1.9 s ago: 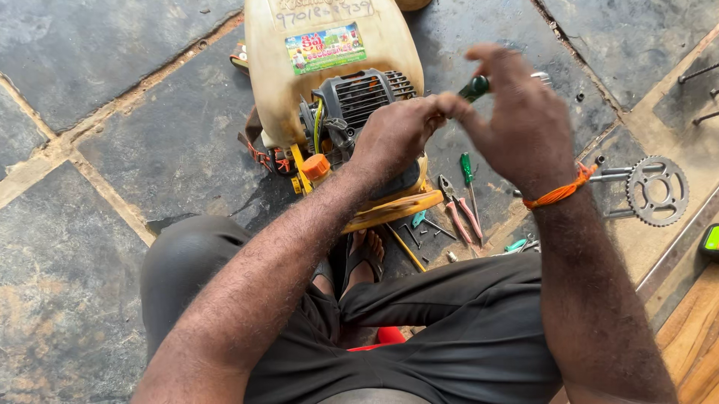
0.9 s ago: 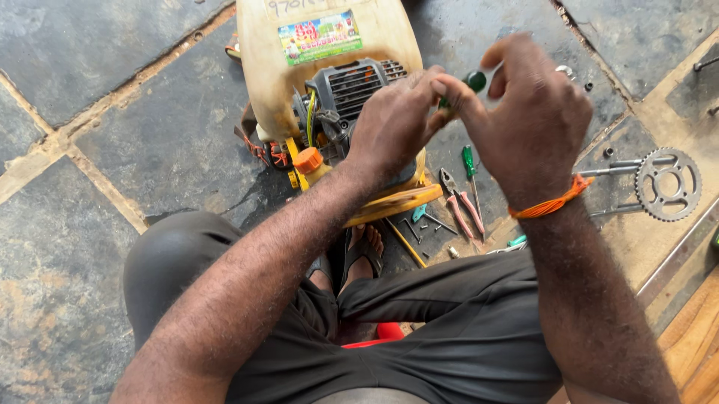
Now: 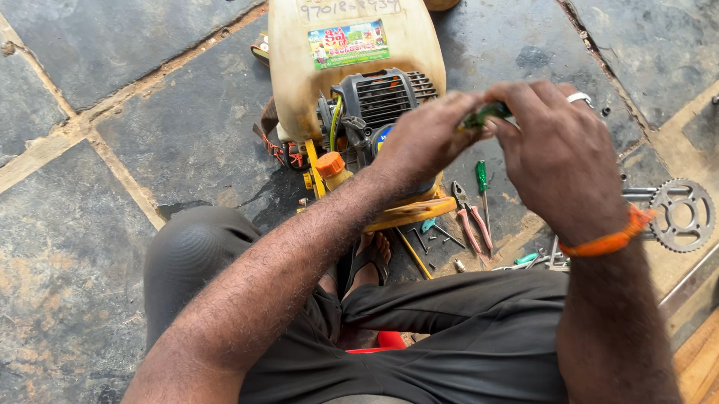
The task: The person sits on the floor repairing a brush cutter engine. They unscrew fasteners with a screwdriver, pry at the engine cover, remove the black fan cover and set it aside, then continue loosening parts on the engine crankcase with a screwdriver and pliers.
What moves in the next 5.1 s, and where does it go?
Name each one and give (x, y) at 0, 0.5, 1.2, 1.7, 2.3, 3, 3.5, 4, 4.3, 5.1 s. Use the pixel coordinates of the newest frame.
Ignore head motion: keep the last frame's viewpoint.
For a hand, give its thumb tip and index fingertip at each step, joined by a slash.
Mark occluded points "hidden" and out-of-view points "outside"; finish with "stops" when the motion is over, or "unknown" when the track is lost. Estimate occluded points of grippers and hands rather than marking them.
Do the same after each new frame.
dark green-handled screwdriver with yellow shaft: (474, 117) (482, 114) (476, 122) (480, 122) (479, 122) (472, 109) (496, 101) (489, 96) (494, 108) (506, 109)
left hand: (492, 137)/(485, 106) (489, 135)/(479, 100) (493, 133)/(488, 101) (495, 139)/(494, 95) (479, 140)/(480, 114) (456, 132)/(447, 122) (501, 105)/(513, 57) (520, 115)/(503, 61) (516, 118)/(500, 88) (528, 119)/(507, 47)
right hand: (489, 119)/(497, 97) (482, 107)/(501, 94) (489, 119)/(488, 103) (493, 115)/(494, 101) (501, 115)/(493, 99) (456, 131)/(465, 122) (472, 125)/(461, 113) (463, 126)/(462, 129) (457, 135)/(464, 130) (478, 123)/(473, 131)

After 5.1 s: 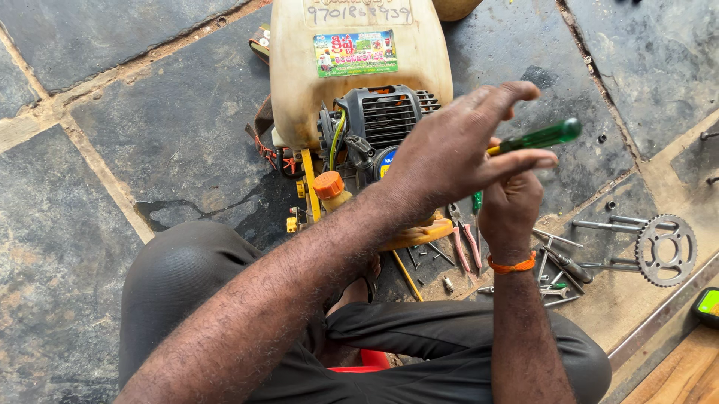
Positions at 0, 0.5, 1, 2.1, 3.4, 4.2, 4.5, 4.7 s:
dark green-handled screwdriver with yellow shaft: (517, 143) (509, 146) (464, 156) (479, 200) (450, 250) stops
black fan cover with blue and yellow label: (385, 130) (385, 130) (385, 130) (385, 130) (385, 130) (401, 146) (425, 130) (486, 133)
left hand: (547, 168)/(531, 88) (514, 132)/(494, 107) (479, 142)/(457, 131) (456, 124)/(435, 113) (370, 142)/(346, 127) (258, 68)/(236, 62) (284, 69)/(255, 68) (301, 82)/(274, 76)
right hand: (487, 155)/(481, 162) (480, 164)/(483, 163) (445, 167)/(446, 173) (463, 207)/(466, 209) (442, 199)/(470, 177) (354, 186)/(424, 134) (391, 168)/(450, 132) (487, 169)/(503, 142)

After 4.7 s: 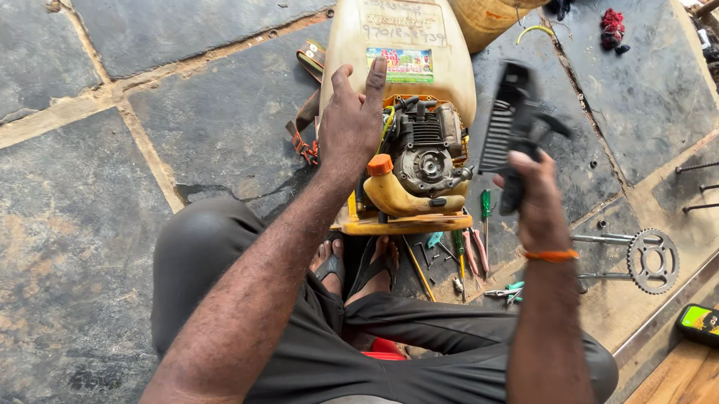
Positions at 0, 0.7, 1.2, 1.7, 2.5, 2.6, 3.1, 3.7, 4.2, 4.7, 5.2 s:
black fan cover with blue and yellow label: (512, 132) (540, 219) (624, 214) (541, 211) (512, 217) stops
curved yellowish fuel tank with orange cap: (395, 199) (395, 199) (395, 199) (395, 199) (395, 199) (395, 199) (395, 199) (395, 199) (395, 199) (406, 204) (405, 212)
left hand: (383, 69)/(345, 70) (432, 150)/(411, 130) (429, 153)/(406, 136) (428, 156)/(407, 139) (428, 161)/(410, 140) (426, 162)/(408, 141) (429, 162)/(409, 141) (419, 182)/(408, 154) (407, 168)/(396, 147) (402, 167)/(365, 163) (387, 179)/(357, 174)
right hand: (519, 155)/(525, 141) (571, 232)/(534, 210) (646, 256)/(615, 216) (521, 218)/(552, 220) (507, 270)/(520, 266) (508, 269)/(510, 268) (450, 276)/(449, 274) (623, 281)/(616, 275) (524, 252)/(520, 240) (471, 190)/(467, 179) (461, 198)/(463, 179)

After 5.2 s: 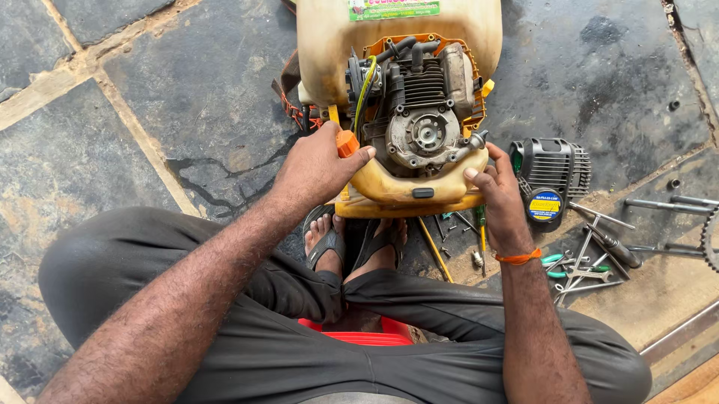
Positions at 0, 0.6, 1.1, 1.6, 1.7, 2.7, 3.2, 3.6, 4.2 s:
curved yellowish fuel tank with orange cap: (399, 191) (371, 206) (304, 207) (305, 192) (309, 193) (279, 146) stops
left hand: (372, 154)/(338, 147) (336, 140)/(311, 122) (322, 120)/(289, 97) (311, 110)/(295, 84) (314, 117)/(294, 86) (360, 122)/(320, 74) (388, 137)/(375, 126) (370, 170)/(362, 161) (401, 154)/(380, 142)
right hand: (471, 172)/(477, 144) (430, 223)/(460, 180) (347, 280)/(354, 223) (378, 280)/(387, 243) (384, 277)/(395, 246) (439, 236)/(446, 230) (425, 243)/(430, 238) (422, 242)/(432, 235) (418, 235)/(429, 227)

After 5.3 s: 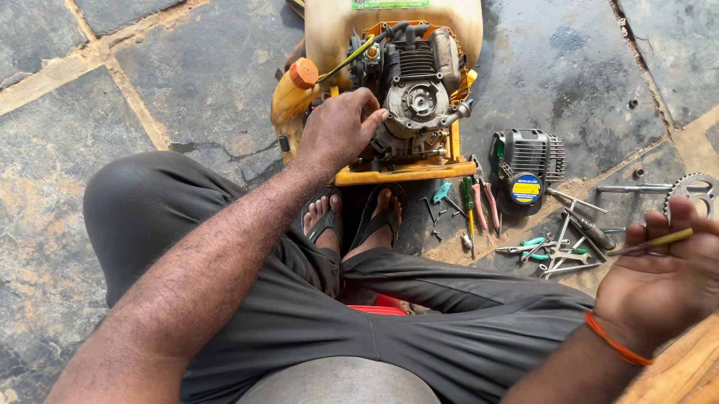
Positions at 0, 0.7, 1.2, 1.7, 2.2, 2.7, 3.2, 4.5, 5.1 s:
long screwdriver with bright green handle and yellow shaft: (665, 239) (647, 231) (523, 197) (499, 199) (496, 197) (464, 204) (472, 204) (473, 205) (450, 212)
left hand: (388, 116)/(372, 113) (394, 126)/(380, 118) (392, 135)/(379, 111) (398, 133)/(380, 109) (398, 133)/(379, 109) (396, 137)/(380, 110) (394, 137)/(380, 111) (406, 139)/(398, 105) (405, 141)/(395, 110)
right hand: (708, 244)/(696, 232) (592, 173)/(577, 152) (463, 147)/(456, 147) (443, 158)/(442, 150) (440, 157)/(440, 151) (428, 156)/(432, 149) (434, 155)/(436, 148) (434, 156)/(436, 151) (426, 156)/(431, 151)

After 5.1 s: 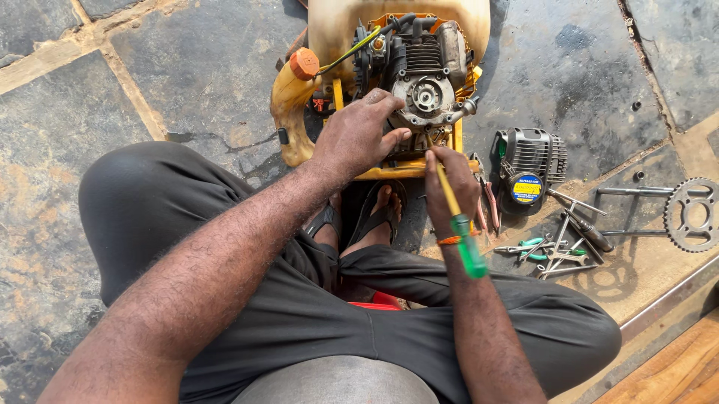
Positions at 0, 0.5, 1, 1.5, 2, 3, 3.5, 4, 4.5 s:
long screwdriver with bright green handle and yellow shaft: (455, 211) (464, 212) (464, 211) (448, 209) (477, 211) (450, 210) (430, 214) (459, 214) (433, 215)

